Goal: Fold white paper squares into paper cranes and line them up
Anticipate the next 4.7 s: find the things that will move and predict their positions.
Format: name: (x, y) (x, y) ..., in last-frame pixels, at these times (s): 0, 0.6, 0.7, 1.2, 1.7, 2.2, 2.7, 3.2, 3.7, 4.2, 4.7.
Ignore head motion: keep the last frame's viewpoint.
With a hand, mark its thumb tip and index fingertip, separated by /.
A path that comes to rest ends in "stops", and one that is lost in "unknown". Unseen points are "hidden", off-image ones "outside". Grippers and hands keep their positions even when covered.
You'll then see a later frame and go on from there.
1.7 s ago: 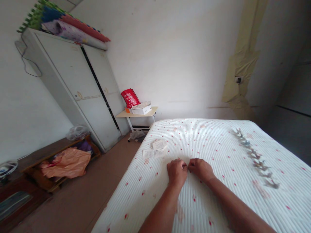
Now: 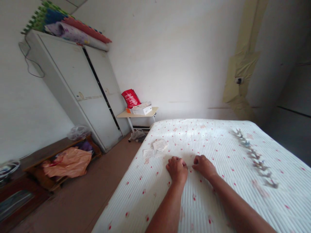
left hand: (183, 165)/(184, 166) (186, 167)/(185, 166) (186, 167)/(185, 166) (182, 168)/(184, 166) (185, 166)/(184, 166) (184, 166)/(184, 166) (185, 166)/(186, 165) (187, 173)/(191, 167) (187, 175)/(190, 167) (186, 177)/(187, 168) (185, 177)/(184, 169)

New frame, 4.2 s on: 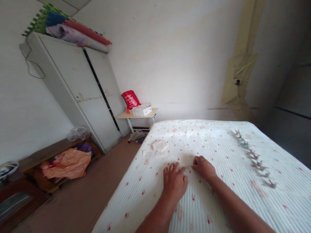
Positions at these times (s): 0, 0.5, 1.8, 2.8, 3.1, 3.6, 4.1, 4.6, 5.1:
folded white paper piece: (189, 168) (189, 167) (187, 166) (188, 157) (189, 157) (188, 160) stops
left hand: (186, 177)/(186, 168) (184, 178)/(184, 169) (185, 177)/(185, 170) (182, 162)/(185, 162) (182, 162)/(185, 162) (182, 164)/(184, 164) (182, 165)/(185, 165) stops
right hand: (195, 165)/(195, 165) (199, 165)/(196, 166) (191, 168)/(188, 166) (191, 159)/(192, 154) (192, 160)/(193, 157) (192, 162)/(195, 162) (192, 164)/(191, 164) stops

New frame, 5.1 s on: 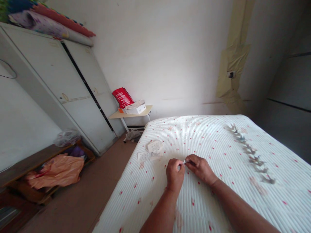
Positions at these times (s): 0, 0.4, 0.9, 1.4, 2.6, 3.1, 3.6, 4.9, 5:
right hand: (188, 163)/(187, 164) (188, 163)/(188, 164) (188, 162)/(189, 163) (188, 164)/(188, 164) (187, 164)/(188, 165) (184, 166)/(183, 165) (184, 164)/(184, 164) (183, 165)/(181, 168) (183, 166)/(181, 168)

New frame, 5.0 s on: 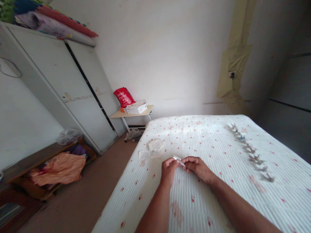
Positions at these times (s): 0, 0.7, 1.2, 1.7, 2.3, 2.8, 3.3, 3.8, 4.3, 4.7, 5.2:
folded white paper piece: (179, 161) (181, 165) (180, 164) (182, 167) stops
left hand: (179, 161)/(180, 165) (179, 162)/(179, 167) (179, 162)/(179, 169) (180, 164)/(179, 171) (181, 165)/(181, 171) (182, 165)/(181, 172) (183, 167)/(183, 171) stops
right hand: (184, 164)/(181, 166) (184, 166)/(178, 163) (184, 166)/(178, 165) (182, 165)/(182, 168) (183, 166)/(183, 168) (183, 167)/(184, 167) (184, 166)/(185, 167) stops

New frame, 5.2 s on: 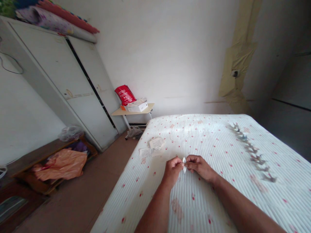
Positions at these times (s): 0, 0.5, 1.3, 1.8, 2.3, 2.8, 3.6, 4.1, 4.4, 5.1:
left hand: (183, 164)/(182, 168) (184, 165)/(183, 168) (182, 160)/(181, 164) (182, 161)/(182, 163) (182, 164)/(184, 166) (182, 166)/(184, 165) (184, 175)/(187, 169) stops
right hand: (184, 164)/(187, 167) (184, 161)/(188, 166) (183, 162)/(185, 163) (184, 161)/(186, 164) (189, 164)/(189, 169) (190, 167)/(190, 166) (190, 166)/(189, 166) (188, 163)/(188, 164) (189, 165)/(188, 164) (188, 162)/(188, 163)

